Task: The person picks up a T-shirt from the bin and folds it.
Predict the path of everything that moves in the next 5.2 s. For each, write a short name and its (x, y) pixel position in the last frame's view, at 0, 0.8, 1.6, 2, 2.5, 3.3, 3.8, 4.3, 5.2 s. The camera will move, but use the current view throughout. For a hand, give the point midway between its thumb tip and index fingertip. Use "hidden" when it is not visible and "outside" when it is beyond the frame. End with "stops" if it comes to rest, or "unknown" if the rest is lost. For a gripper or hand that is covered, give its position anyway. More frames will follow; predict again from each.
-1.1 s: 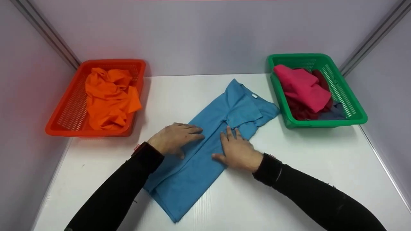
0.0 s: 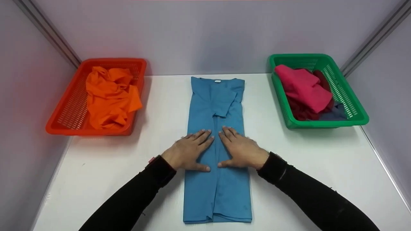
blue T-shirt: (217, 146) (220, 135) (221, 136) (221, 136) (220, 133) (222, 136) (223, 136) (221, 128) (222, 119)
right hand: (219, 147) (222, 137) (246, 157) (235, 176) (238, 161) (242, 172) (240, 178) (244, 161) (242, 146)

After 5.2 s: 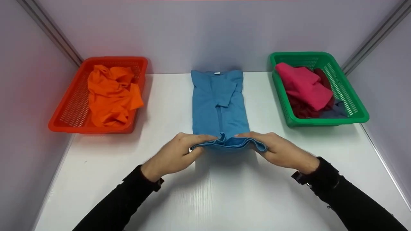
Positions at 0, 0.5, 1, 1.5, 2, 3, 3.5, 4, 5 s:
blue T-shirt: (222, 117) (222, 129) (221, 127) (220, 125) (219, 123) (218, 114) (218, 122) (219, 130) (215, 130)
left hand: (209, 143) (213, 147) (213, 117) (205, 113) (208, 153) (199, 134) (196, 117) (194, 106) (212, 133)
right hand: (242, 143) (244, 149) (235, 122) (232, 118) (229, 150) (238, 139) (243, 122) (237, 107) (217, 134)

